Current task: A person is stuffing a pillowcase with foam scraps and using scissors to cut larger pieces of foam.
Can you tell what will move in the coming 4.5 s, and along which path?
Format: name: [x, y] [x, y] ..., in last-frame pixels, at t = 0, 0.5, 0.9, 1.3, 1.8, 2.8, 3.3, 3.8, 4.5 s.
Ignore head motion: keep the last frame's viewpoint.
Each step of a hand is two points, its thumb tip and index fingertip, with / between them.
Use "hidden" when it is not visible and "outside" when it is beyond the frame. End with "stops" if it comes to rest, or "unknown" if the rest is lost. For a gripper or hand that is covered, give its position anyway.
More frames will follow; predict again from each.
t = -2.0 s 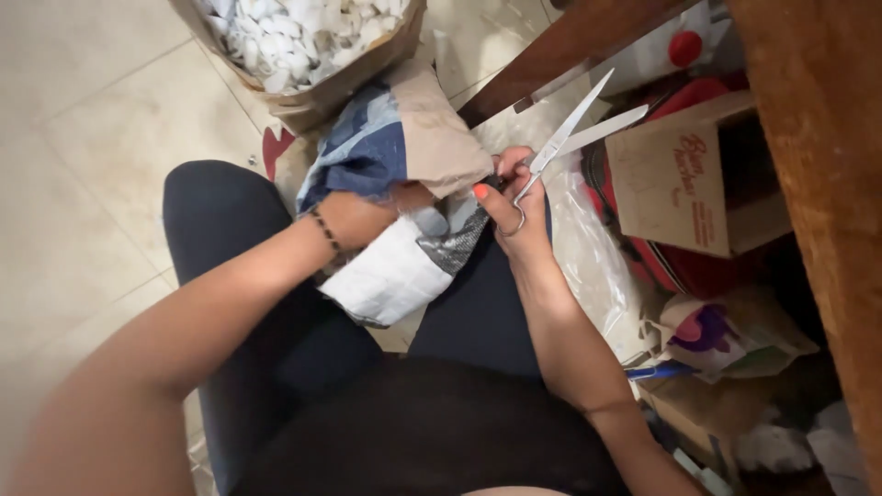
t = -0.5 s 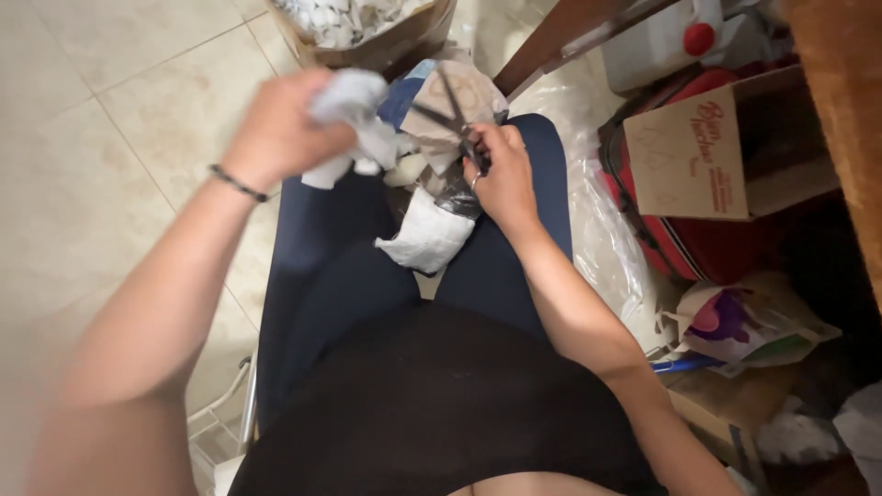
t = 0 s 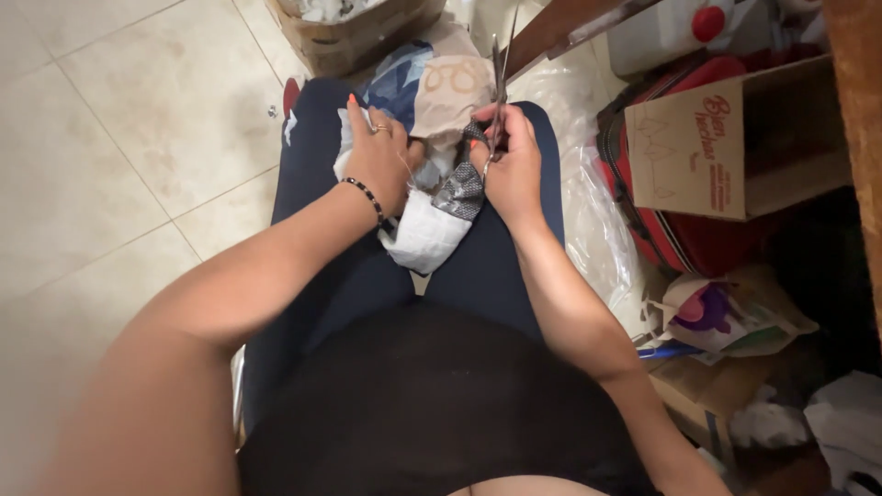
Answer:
metal scissors: [499, 94] [529, 99] [499, 97] [524, 94] [396, 172] [430, 200] outside outside outside
patchwork pillowcase bag: [427, 145] [439, 132] [438, 131] [440, 125] [430, 133] stops
handful of white foam scraps: [356, 145] [378, 177] [385, 170] [395, 161] [278, 166] [329, 228] [299, 23] outside outside
left hand: [406, 182]/[412, 145] [455, 185]/[443, 182] [444, 166]/[435, 172] [394, 166]/[402, 132] [285, 167]/[288, 136] [354, 232]/[337, 198] [341, 11]/[329, 11] outside outside
right hand: [476, 145]/[483, 116] [485, 141]/[495, 111] [472, 151]/[478, 120] [488, 136]/[497, 107] [423, 182]/[415, 164] [461, 214]/[457, 198] outside outside outside

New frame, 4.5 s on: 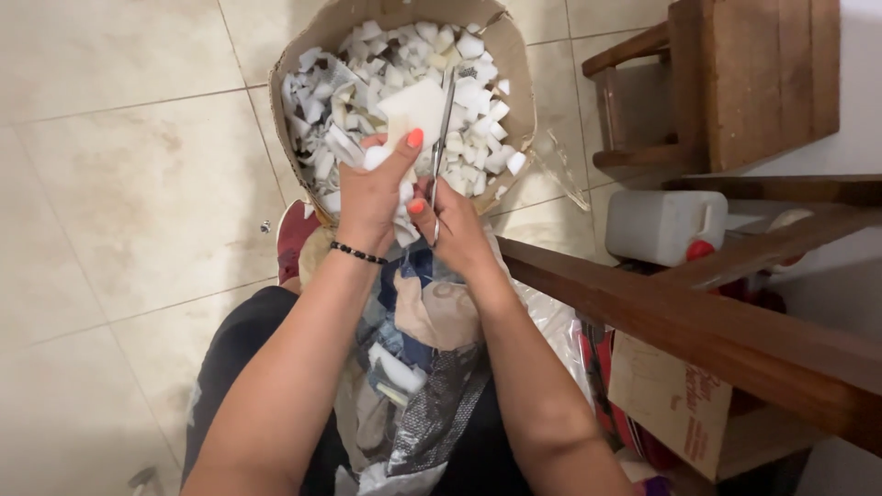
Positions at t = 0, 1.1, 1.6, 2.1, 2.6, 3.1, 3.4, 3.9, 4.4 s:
metal scissors: [440, 149] [435, 158] [439, 194] [438, 172] [433, 206] [438, 177] [434, 198] [430, 173] [426, 192]
handful of white foam scraps: [393, 135] [367, 124] [377, 133] [370, 126] [364, 141] [356, 130] [352, 118] [369, 127] [352, 112]
left hand: [415, 131]/[403, 140] [390, 135]/[371, 133] [398, 153]/[374, 147] [389, 145]/[360, 153] [375, 168]/[340, 164] [379, 148]/[352, 149] [383, 126]/[356, 122] [400, 143]/[377, 146] [386, 119]/[359, 119]
right hand: [411, 199]/[416, 203] [415, 209]/[427, 218] [437, 250]/[429, 234] [420, 227]/[449, 230] [434, 260]/[453, 250] [433, 233]/[460, 236] [431, 236]/[438, 240] [421, 227]/[436, 232] [425, 234]/[430, 239]

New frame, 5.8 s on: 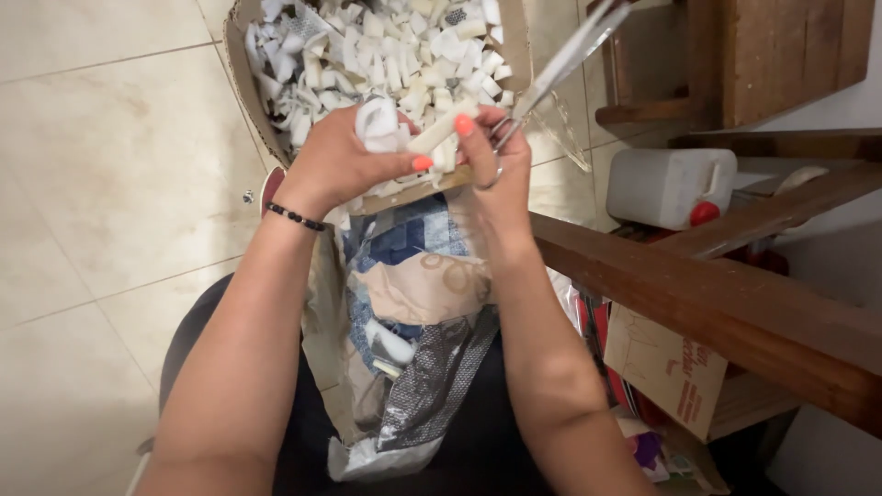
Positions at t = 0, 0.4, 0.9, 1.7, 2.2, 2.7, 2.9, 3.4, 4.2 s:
metal scissors: [540, 85] [537, 100] [412, 136] [480, 104] [505, 99] [410, 143] [405, 136] [409, 168] [417, 140]
handful of white foam scraps: [393, 132] [386, 125] [349, 103] [386, 145] [390, 129] [360, 109] [351, 103] [347, 106] [325, 95]
left hand: [428, 162]/[411, 133] [427, 140]/[415, 132] [375, 113]/[366, 118] [424, 130]/[435, 104] [421, 126]/[407, 121] [387, 96]/[375, 98] [379, 90]/[363, 92] [369, 99]/[366, 73] [358, 72]/[349, 89]
right hand: [457, 120]/[464, 115] [472, 112]/[477, 111] [398, 189]/[414, 195] [424, 143]/[431, 132] [448, 128]/[450, 124] [392, 193]/[407, 197] [384, 189]/[410, 195] [406, 220]/[420, 212] [413, 194]/[423, 205]

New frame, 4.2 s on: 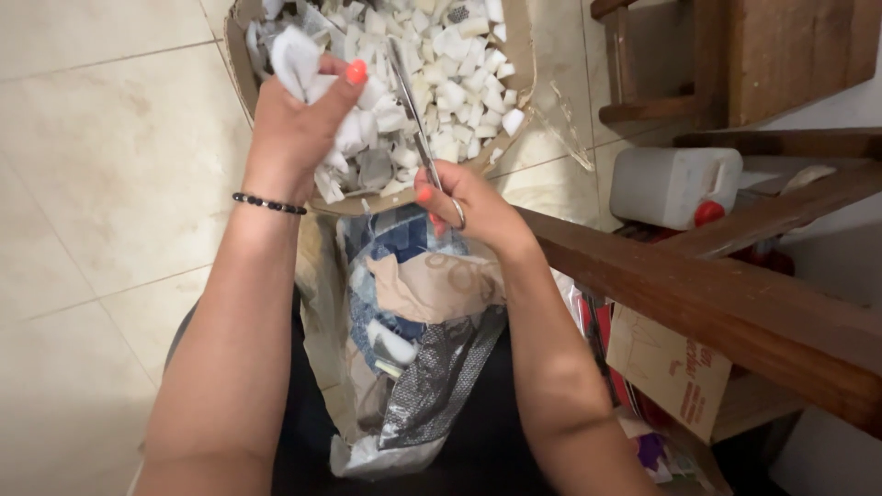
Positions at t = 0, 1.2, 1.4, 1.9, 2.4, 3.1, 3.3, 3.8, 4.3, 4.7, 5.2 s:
metal scissors: [420, 138] [420, 136] [421, 127] [432, 137] [417, 129] [423, 154] [420, 144] [419, 156] [408, 138] [448, 130] [498, 93]
handful of white foam scraps: [328, 91] [352, 83] [354, 85] [317, 68] [346, 91] [369, 106] [358, 93] [327, 70] [349, 91] [339, 89] [398, 110]
left hand: [361, 68]/[352, 85] [386, 85]/[362, 87] [393, 92]/[371, 91] [347, 78]/[342, 60] [359, 103]/[379, 92] [367, 121]/[353, 89] [362, 108]/[341, 81] [350, 75]/[315, 51] [375, 92]/[344, 58] [378, 67]/[361, 78] [433, 109]/[418, 102]
right hand: [415, 191]/[426, 203] [409, 180]/[402, 185] [404, 173]/[408, 185] [417, 175]/[423, 194] [405, 185]/[427, 196] [412, 210]/[452, 205] [413, 201]/[451, 207] [420, 199]/[422, 212] [399, 195]/[425, 206] [451, 162]/[426, 182] [442, 127]/[444, 124]

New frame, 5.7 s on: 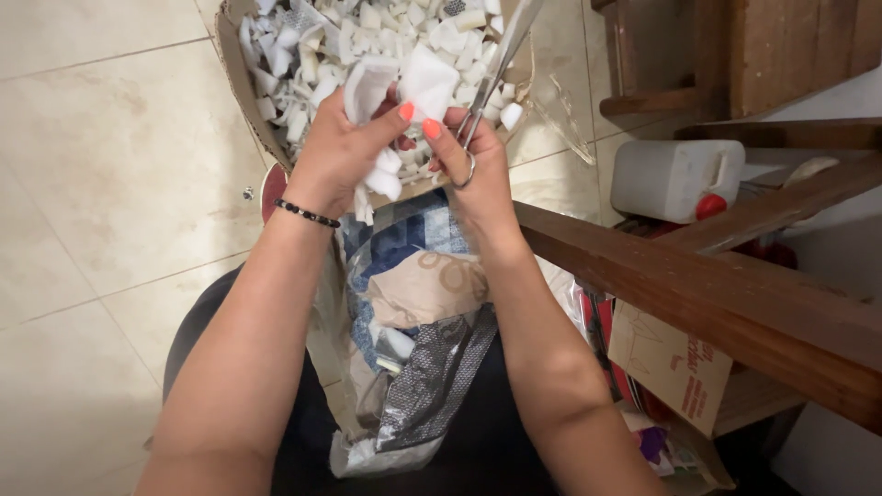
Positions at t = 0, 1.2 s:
metal scissors: [485, 91] [410, 128]
handful of white foam scraps: [391, 103] [352, 84]
left hand: [413, 112]/[400, 103] [374, 94]/[373, 68]
right hand: [430, 125]/[438, 118] [392, 178]/[405, 192]

